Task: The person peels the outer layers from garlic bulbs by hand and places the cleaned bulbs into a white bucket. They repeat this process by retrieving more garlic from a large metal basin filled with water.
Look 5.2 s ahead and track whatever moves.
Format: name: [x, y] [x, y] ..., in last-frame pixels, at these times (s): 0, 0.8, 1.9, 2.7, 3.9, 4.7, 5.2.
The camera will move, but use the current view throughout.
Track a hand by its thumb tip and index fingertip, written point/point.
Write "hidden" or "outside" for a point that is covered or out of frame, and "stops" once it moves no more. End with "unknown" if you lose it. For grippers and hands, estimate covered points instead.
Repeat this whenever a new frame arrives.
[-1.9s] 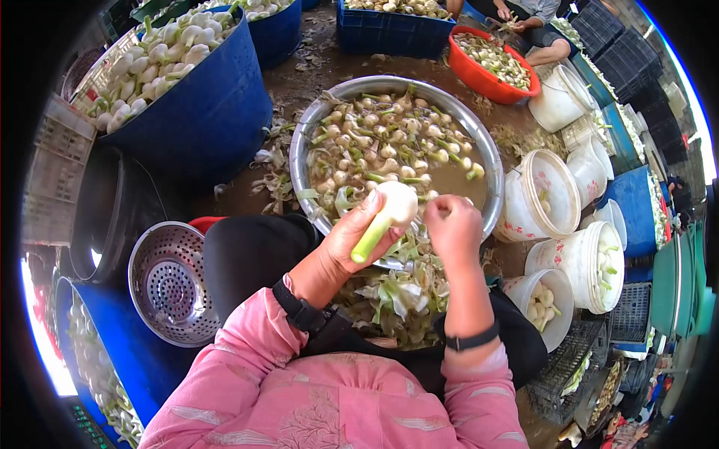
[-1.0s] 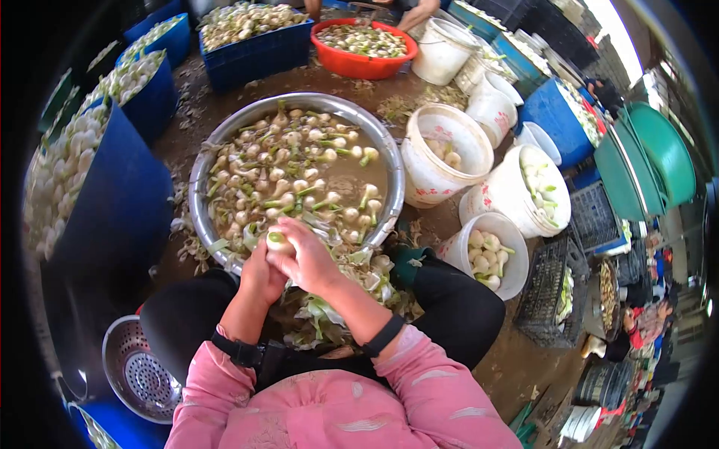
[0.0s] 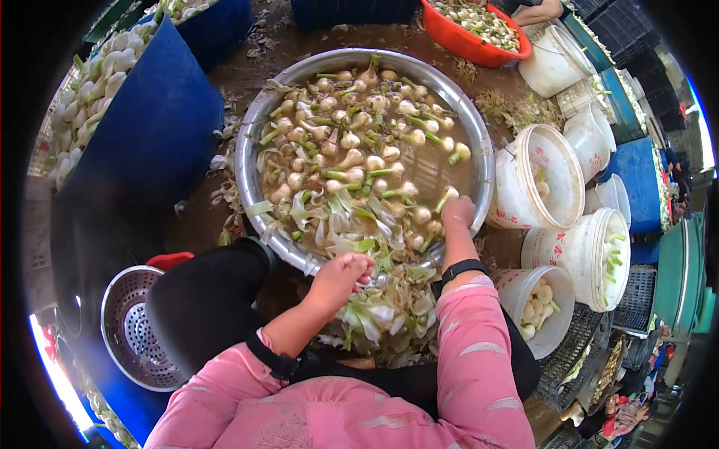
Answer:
white garlic bulb with green stalk: hidden [375, 244] [371, 263] [372, 283] [342, 252] hidden hidden
left hand: [364, 262]/[370, 266] [370, 248]/[378, 228] [372, 271]/[367, 246] [376, 302]/[387, 272] [324, 228]/[350, 237] [370, 256]/[374, 253] [367, 231]/[374, 232]
right hand: [448, 199]/[456, 201] [407, 258]/[409, 240] [406, 268]/[409, 272] [407, 266]/[406, 262] [383, 270]/[400, 267] [459, 216]/[458, 215] [416, 201]/[417, 194]

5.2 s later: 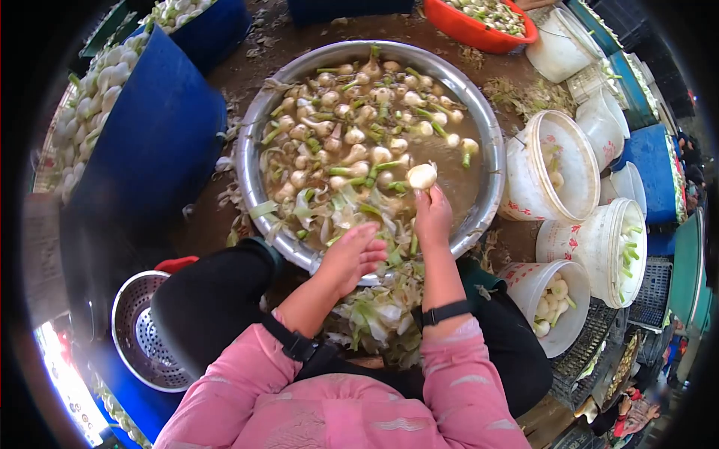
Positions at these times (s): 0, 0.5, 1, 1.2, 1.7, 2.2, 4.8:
white garlic bulb with green stalk: [421, 176] [366, 252] [337, 252] [337, 243] [373, 278] [361, 256] hidden
left hand: [369, 230]/[377, 231] [369, 258]/[368, 232] [323, 239]/[347, 252] [323, 226]/[340, 248] [364, 269]/[376, 259] [373, 273]/[377, 240] [366, 185]/[369, 193]
right hand: [422, 196]/[423, 189] [393, 270]/[396, 257] [428, 250]/[433, 250] [386, 276]/[389, 266] [412, 288]/[408, 278] [404, 265]/[386, 284] [284, 270]/[287, 256]

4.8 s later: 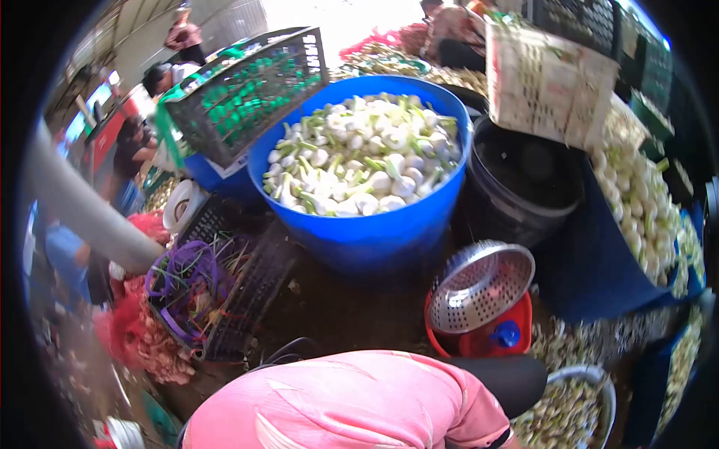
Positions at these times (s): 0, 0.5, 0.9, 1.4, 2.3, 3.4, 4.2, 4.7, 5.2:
white garlic bulb with green stalk: hidden [563, 448] [563, 448] [580, 441] outside outside outside hidden hidden
left hand: outside [579, 439]/[583, 440] [580, 438]/[583, 440] [593, 429]/[596, 429] [573, 444]/[576, 445] outside outside outside outside
right hand: [501, 421]/[506, 420] [493, 427]/[495, 428] outside [504, 424]/[507, 420] outside outside outside outside outside

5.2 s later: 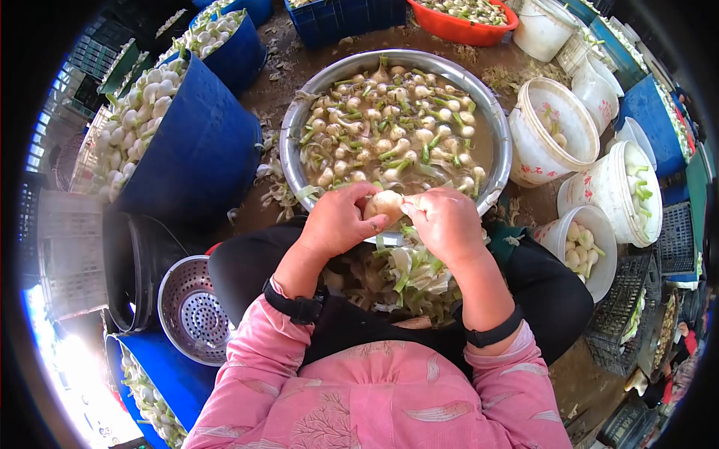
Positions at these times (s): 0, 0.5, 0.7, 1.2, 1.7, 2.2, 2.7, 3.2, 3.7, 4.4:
white garlic bulb with green stalk: hidden hidden hidden [359, 236] [340, 218] [348, 216] [371, 235] [364, 216] [358, 240] [364, 227]
large white garlic bulb with green stalk: [384, 208] [385, 214] [383, 221] [390, 201] [355, 177] [359, 177] [377, 193] [382, 180] [385, 197] [379, 189]
left hand: [386, 222]/[374, 194] [382, 227]/[383, 204] [380, 232]/[380, 212] [379, 211]/[397, 177] [327, 181]/[363, 162] [334, 166]/[367, 164] [385, 207]/[393, 163] [386, 191]/[379, 172] [367, 207]/[397, 196] [373, 183]/[392, 169]
right hand: [410, 206]/[413, 202] [411, 205]/[415, 205] [404, 220]/[409, 217] [432, 186]/[426, 187] [457, 169]/[455, 166] [417, 197]/[413, 190] [440, 182]/[448, 182] [398, 200]/[400, 202] [435, 198]/[432, 217] [407, 199]/[394, 204]

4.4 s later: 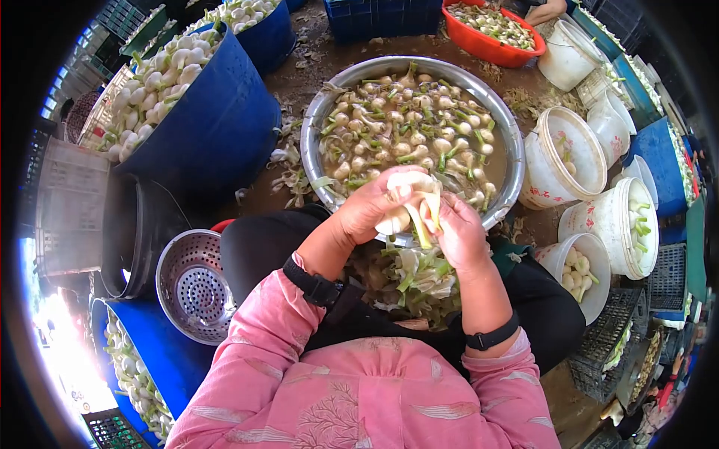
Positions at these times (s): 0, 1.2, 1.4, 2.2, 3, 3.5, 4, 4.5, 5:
white garlic bulb with green stalk: [392, 222] [384, 222] [390, 220] [381, 220] [379, 210] [378, 205] [396, 222] [387, 201] [585, 224]
large white garlic bulb with green stalk: [411, 189] [399, 180] [396, 180] [392, 179] [431, 181] [446, 194] [435, 199] [423, 246] [546, 241]
left hand: [410, 181]/[424, 172] [378, 160]/[409, 183] [377, 159]/[409, 178] [376, 161]/[402, 176] [407, 188]/[405, 204] [381, 180]/[389, 191] [400, 199]/[403, 204] [381, 178]/[387, 179] [386, 182]/[393, 183]
right hand: [435, 201]/[422, 204] [439, 187]/[444, 179] [419, 195]/[428, 179] [419, 189]/[423, 187] [452, 171]/[430, 161] [473, 175]/[445, 170] [460, 176]/[434, 177] [411, 234]/[415, 233] [564, 226]/[557, 226]

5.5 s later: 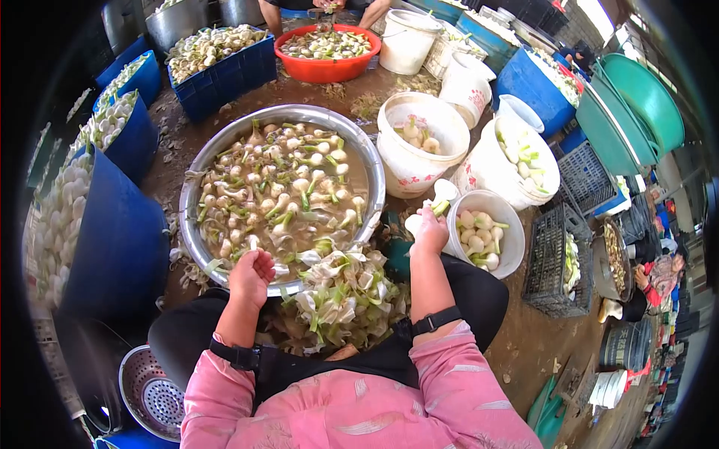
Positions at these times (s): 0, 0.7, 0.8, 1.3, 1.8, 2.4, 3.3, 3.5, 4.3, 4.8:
large white garlic bulb with green stalk: [415, 224] [364, 196] [367, 210] hidden hidden hidden hidden hidden hidden hidden
white garlic bulb with green stalk: hidden hidden hidden hidden hidden [281, 202] [273, 245] [240, 239] [242, 244] [268, 260]
left hand: [253, 251]/[259, 251] [264, 248]/[270, 250] [264, 250]/[270, 251] [273, 253]/[278, 255] [283, 255]/[288, 267] [254, 226]/[275, 225] [258, 244]/[271, 234] [227, 239]/[245, 232] [229, 244]/[241, 241] [250, 242]/[261, 241]
right hand: [426, 204]/[424, 205] [380, 193]/[368, 185] [383, 206]/[375, 197] [409, 209]/[401, 209] [340, 193]/[343, 187] [293, 213]/[295, 204] [301, 240]/[299, 244] [304, 227]/[303, 236] [281, 244]/[273, 248] [290, 249]/[284, 249]

